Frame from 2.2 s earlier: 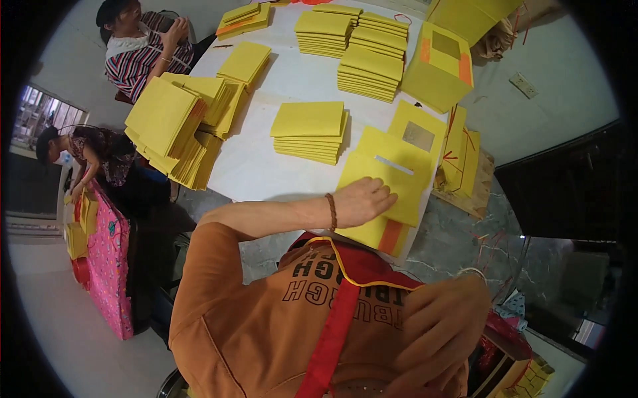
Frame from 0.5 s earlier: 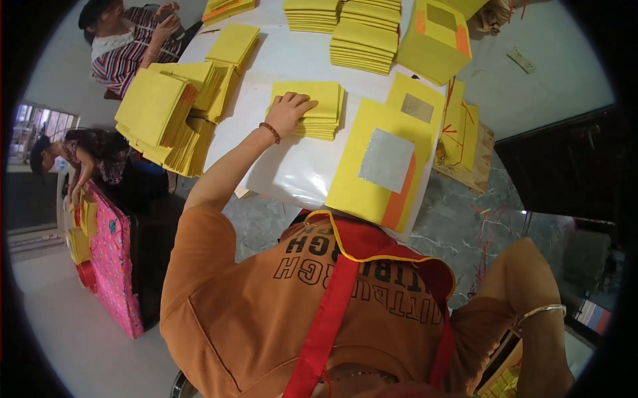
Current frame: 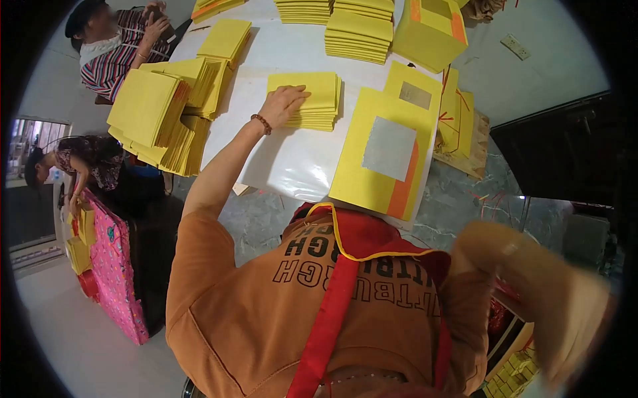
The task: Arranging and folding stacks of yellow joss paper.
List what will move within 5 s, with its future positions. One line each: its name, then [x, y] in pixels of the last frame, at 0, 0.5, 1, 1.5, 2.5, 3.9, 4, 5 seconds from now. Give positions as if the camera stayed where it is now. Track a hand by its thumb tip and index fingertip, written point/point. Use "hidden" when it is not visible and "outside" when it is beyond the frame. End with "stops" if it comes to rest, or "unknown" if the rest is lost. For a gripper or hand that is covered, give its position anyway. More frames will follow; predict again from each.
stack of folded yellow joss paper: [305, 103] [307, 101] [303, 101] [279, 66] [294, 80] [278, 33] [278, 30] [298, 31]
left hand: [294, 108]/[301, 95] [296, 100]/[276, 96] [289, 95]/[291, 98] [266, 85]/[253, 64] [287, 115]/[281, 86] [257, 41]/[261, 37] [255, 39]/[261, 35] [280, 18]/[280, 20]

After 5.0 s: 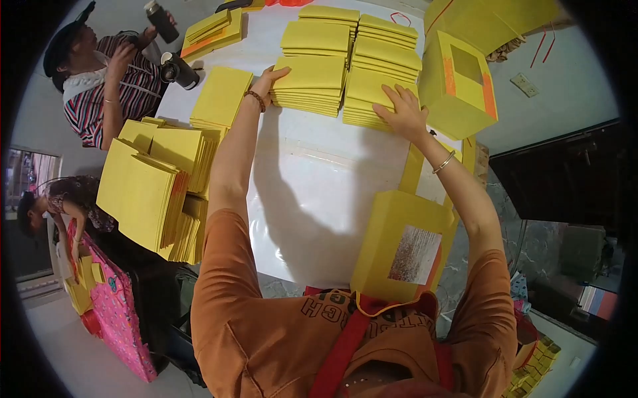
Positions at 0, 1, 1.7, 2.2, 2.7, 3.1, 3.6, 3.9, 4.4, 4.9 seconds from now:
yellow joss paper sheet with silver foil: [413, 253] [413, 253] [413, 253] [409, 259] [408, 254] [408, 254] [407, 253] [410, 255] [410, 277] [405, 256]
left hand: [289, 67]/[286, 66] [374, 214]/[373, 190] [388, 279]/[401, 260] [392, 310]/[400, 300] [394, 293]/[393, 289] [391, 290]/[390, 287] [390, 283]/[388, 282] [388, 302]/[396, 282] [368, 287]/[384, 277] [378, 258]/[377, 248]
right hand: [376, 108]/[386, 88] [438, 232]/[434, 217] [435, 267]/[434, 255] [426, 266]/[422, 263] [429, 265]/[422, 262] [428, 265]/[422, 261] [435, 266]/[424, 263] [414, 275]/[415, 265] [425, 295]/[425, 290] [431, 270]/[437, 252]

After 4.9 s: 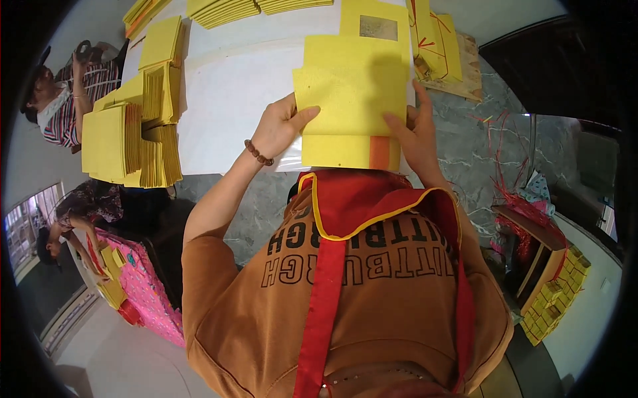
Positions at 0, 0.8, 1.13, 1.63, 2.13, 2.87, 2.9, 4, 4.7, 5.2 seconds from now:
yellow joss paper sheet with silver foil: [351, 100] [357, 98] [355, 99] [354, 98] [355, 99] [268, 81] [269, 84] [263, 83] stops
yellow joss paper sheet with silver foil: [349, 152] [349, 152] [349, 152] [349, 152] [349, 152] [349, 152] [349, 152] [353, 103] stops
left hand: [315, 107]/[318, 102] [339, 104]/[343, 84] [363, 123]/[376, 101] [358, 125]/[367, 94] [350, 140]/[371, 116] [264, 98]/[273, 76] [265, 103]/[274, 81] [343, 168]/[356, 132] [340, 145]/[340, 142] [335, 136]/[335, 137]
right hand: [390, 112]/[394, 92] [388, 111]/[393, 94] [386, 113]/[394, 96] [359, 161]/[363, 123] [360, 164]/[360, 132] [371, 148]/[376, 115] [370, 147]/[374, 116] [411, 123]/[403, 94] [404, 119]/[390, 103] [403, 119]/[391, 106]

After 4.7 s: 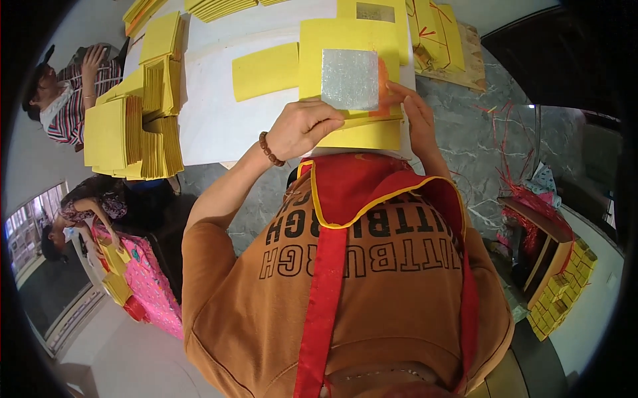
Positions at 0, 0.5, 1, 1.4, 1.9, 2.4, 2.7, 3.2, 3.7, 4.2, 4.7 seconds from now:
yellow joss paper sheet with silver foil: [349, 85] [349, 82] [349, 80] [346, 99] [347, 81] [345, 80] [345, 79] [344, 81] [344, 81] [300, 55] [262, 72]
left hand: [337, 125]/[337, 123] [332, 117]/[332, 119] [312, 104]/[320, 85] [305, 126]/[316, 116] [311, 86]/[305, 95] [310, 84]/[300, 73] [348, 110]/[355, 82] [363, 128]/[372, 91] [349, 119]/[361, 90] [301, 83]/[316, 52] [262, 87]/[271, 66]
right hand: [402, 99]/[387, 84] [401, 99]/[388, 87] [385, 107]/[386, 92] [389, 139]/[389, 124] [385, 102]/[395, 75] [383, 96]/[393, 70] [385, 96]/[393, 71] [375, 118]/[385, 83] [371, 136]/[368, 103] [385, 128]/[393, 92] [384, 127]/[382, 106]

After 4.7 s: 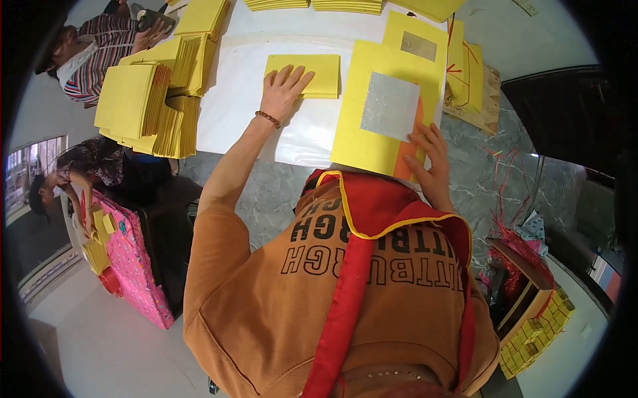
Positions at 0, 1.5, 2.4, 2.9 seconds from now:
yellow joss paper sheet with silver foil: [387, 109] [415, 121] [413, 118] [410, 117]
left hand: [295, 90]/[310, 72] [377, 145]/[375, 141] [369, 138]/[368, 142] [369, 139]/[369, 140]
right hand: [408, 158]/[411, 138] [431, 139]/[418, 130] [437, 140]/[420, 128] [417, 145]/[413, 132]

